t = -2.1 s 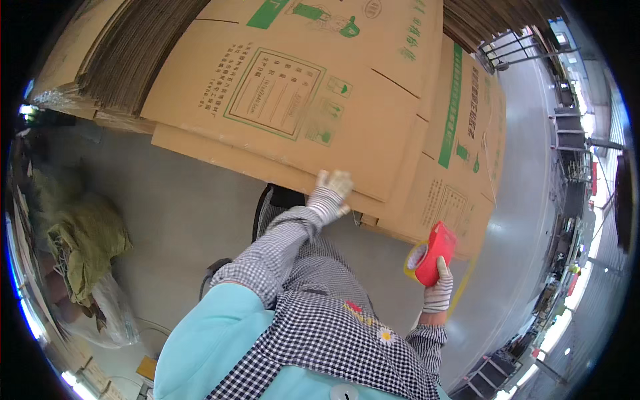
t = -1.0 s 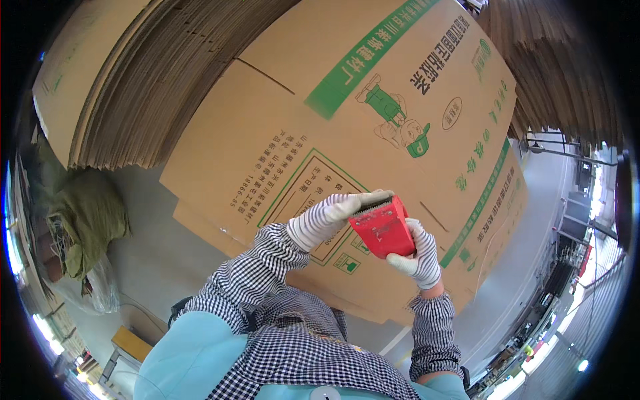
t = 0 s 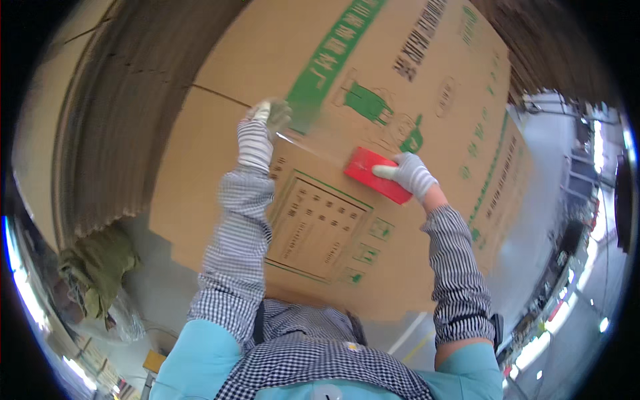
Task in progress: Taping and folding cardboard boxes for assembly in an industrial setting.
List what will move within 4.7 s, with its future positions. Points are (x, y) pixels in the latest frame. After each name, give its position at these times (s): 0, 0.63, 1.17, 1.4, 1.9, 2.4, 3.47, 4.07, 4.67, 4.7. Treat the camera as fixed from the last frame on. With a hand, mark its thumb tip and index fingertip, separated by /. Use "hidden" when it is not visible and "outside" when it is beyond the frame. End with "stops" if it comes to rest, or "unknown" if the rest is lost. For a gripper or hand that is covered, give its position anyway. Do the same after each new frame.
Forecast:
red tape dispenser: (376, 174) (443, 208) (402, 272) (393, 264) (386, 212) (436, 238) (431, 300) (383, 319) (238, 343) (216, 344)
flattened green-printed cardboard box: (335, 150) (335, 150) (335, 150) (335, 150) (335, 150) (335, 150) (363, 170) (371, 217) hidden hidden
left hand: (268, 105)/(263, 101) (261, 108)/(270, 106) (380, 245)/(403, 243) (377, 231)/(389, 232) (263, 142)/(243, 138) (277, 147)/(285, 147) (272, 278)/(266, 264) (306, 307)/(303, 291) (132, 365)/(119, 342) (99, 348)/(90, 326)
right hand: (378, 171)/(392, 170) (432, 201)/(438, 201) (411, 282)/(413, 266) (400, 276)/(404, 260) (384, 207)/(399, 206) (434, 234)/(444, 231) (426, 297)/(430, 298) (420, 303)/(411, 297) (244, 353)/(231, 323) (220, 354)/(210, 323)

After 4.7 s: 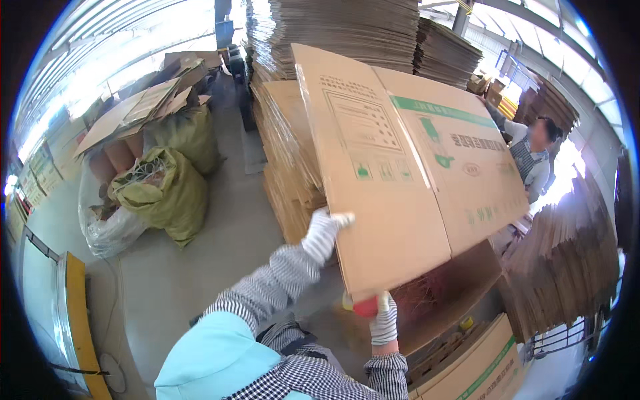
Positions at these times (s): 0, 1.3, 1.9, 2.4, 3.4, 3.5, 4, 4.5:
red tape dispenser: (364, 305) (396, 332) (385, 371) outside outside outside outside hidden
flattened green-printed cardboard box: (412, 158) (380, 119) (279, 166) stops
flattened green-printed cardboard box: (485, 370) (485, 370) (485, 370) outside outside outside outside hidden
left hand: (355, 222)/(354, 216) (344, 194)/(346, 177) (344, 173)/(351, 158) outside outside outside outside outside
right hand: (384, 299)/(376, 292) (398, 333)/(398, 331) (387, 377)/(384, 373) outside outside outside outside unknown

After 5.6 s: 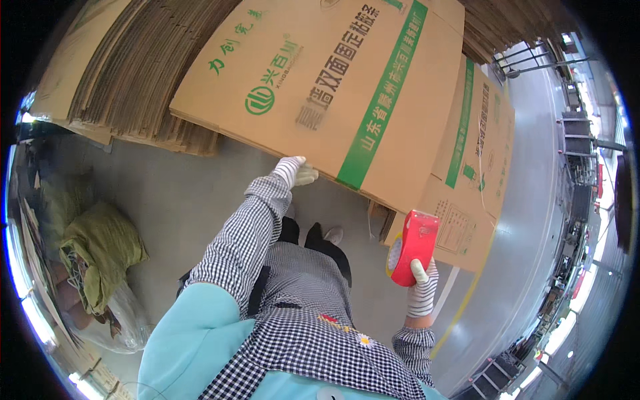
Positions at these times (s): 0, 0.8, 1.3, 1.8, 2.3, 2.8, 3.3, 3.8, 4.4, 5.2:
red tape dispenser: (414, 247) (311, 222) (296, 187) (362, 217) (404, 247) (401, 287) (407, 275) (360, 264) (290, 246) (319, 239)
flattened green-printed cardboard box: (335, 85) (302, 99) (302, 99) (303, 99) (305, 98) (333, 105) (325, 91) (305, 120) (269, 137) (292, 133)
left hand: (303, 155)/(308, 163) (292, 191)/(311, 194) (221, 144)/(208, 147) (209, 146)/(211, 151) (267, 163)/(250, 152) (303, 167)/(302, 166) (300, 141)/(296, 145) (289, 200)/(297, 215) (263, 222)/(290, 217) (199, 172)/(204, 174)
right hand: (415, 261)/(419, 242) (320, 245)/(329, 221) (292, 190)/(314, 186) (360, 219)/(377, 220) (392, 254)/(408, 252) (396, 284)/(407, 286) (407, 277)/(411, 276) (371, 266)/(364, 258) (298, 258)/(309, 243) (323, 248)/(342, 238)

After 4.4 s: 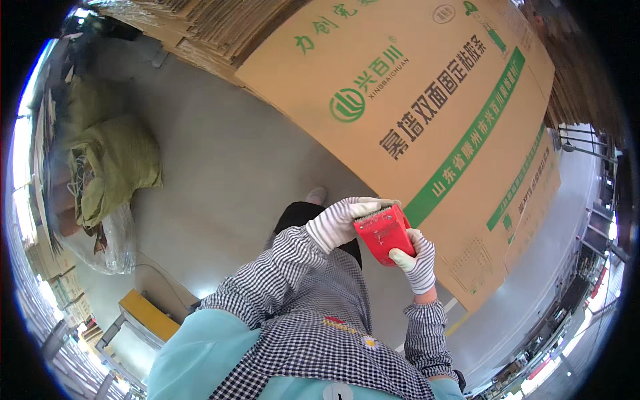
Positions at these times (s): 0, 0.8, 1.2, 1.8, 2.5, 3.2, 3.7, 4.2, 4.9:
red tape dispenser: (385, 234) (394, 235) (435, 248) (444, 211) (451, 221) (448, 319) (414, 340) (396, 327) (381, 319)
flattened green-printed cardboard box: (415, 110) (396, 115) (411, 117) (411, 98) (428, 104) (440, 95) (382, 214) (363, 179) (355, 168)
left hand: (373, 198)/(395, 203) (280, 112)/(282, 116) (293, 110)/(296, 113) (303, 105)/(277, 105) (293, 107)/(311, 102) (361, 161)/(361, 158) (256, 280)/(269, 279) (269, 294)/(275, 284) (263, 302)/(260, 286)
right hand: (389, 251)/(398, 237) (398, 246)/(414, 242) (427, 250)/(437, 252) (435, 218)/(448, 221) (443, 227)/(454, 225) (444, 327)/(453, 313) (394, 348)/(411, 347) (377, 333)/(397, 334) (363, 327)/(384, 327)

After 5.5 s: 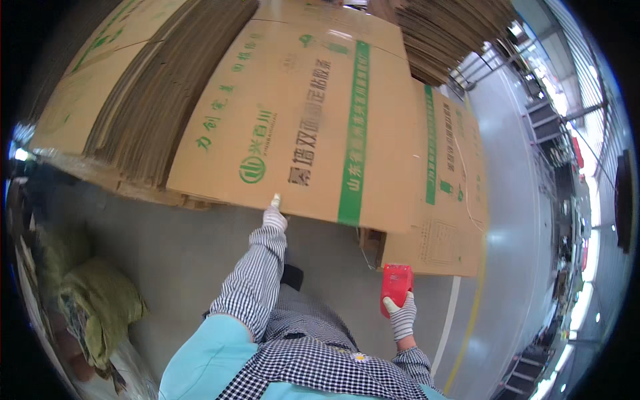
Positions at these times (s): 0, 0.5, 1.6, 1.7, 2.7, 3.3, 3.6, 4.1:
red tape dispenser: (396, 288) (404, 311) (463, 276) (463, 274) (315, 165) (330, 134) (349, 134) (398, 136)
flattened green-printed cardboard box: (305, 115) (311, 126) (308, 149) (309, 148) (284, 192) stops
left hand: (281, 207)/(277, 198) (259, 212)/(260, 202) (331, 262)/(333, 241) (330, 264)/(332, 243) (295, 145)/(311, 144) (249, 117)/(236, 109) (253, 118)/(256, 117) (250, 117)/(246, 115)
right hand: (386, 299)/(401, 290) (400, 310)/(404, 310) (464, 276)/(463, 272) (466, 275)/(464, 272) (326, 181)/(329, 167) (324, 130)/(339, 132) (348, 130)/(353, 134) (387, 151)/(386, 144)

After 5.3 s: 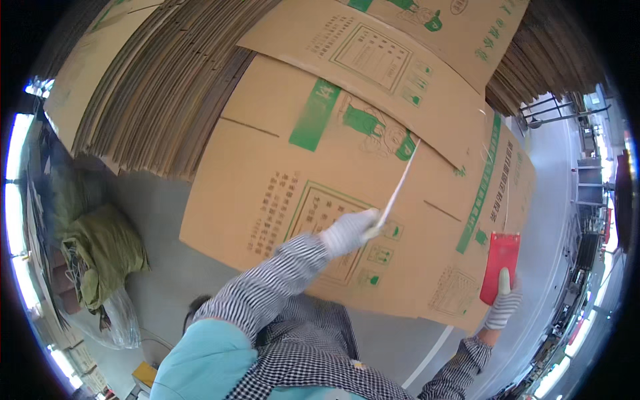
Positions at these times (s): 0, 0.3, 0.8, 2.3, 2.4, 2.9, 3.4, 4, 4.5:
red tape dispenser: (500, 267) (492, 274) (458, 289) (379, 207) (375, 203) (391, 179) (413, 213) (354, 170) (383, 184)
white plastic strap: (398, 186) (350, 315) (217, 281) hidden hidden hidden hidden hidden hidden
left hand: (365, 206)/(360, 204) (196, 357)/(200, 357) (271, 337)/(266, 341) (337, 168)/(375, 170) (342, 169)/(376, 167) (260, 127)/(260, 124) (359, 209)/(386, 220) (289, 140)/(279, 128) (279, 131)/(287, 134)
right hand: (504, 264)/(504, 264) (498, 282)/(498, 275) (472, 299)/(468, 280) (393, 224)/(399, 205) (388, 223)/(395, 202) (390, 181)/(404, 179) (419, 208)/(431, 213) (354, 167)/(373, 169) (386, 181)/(396, 182)

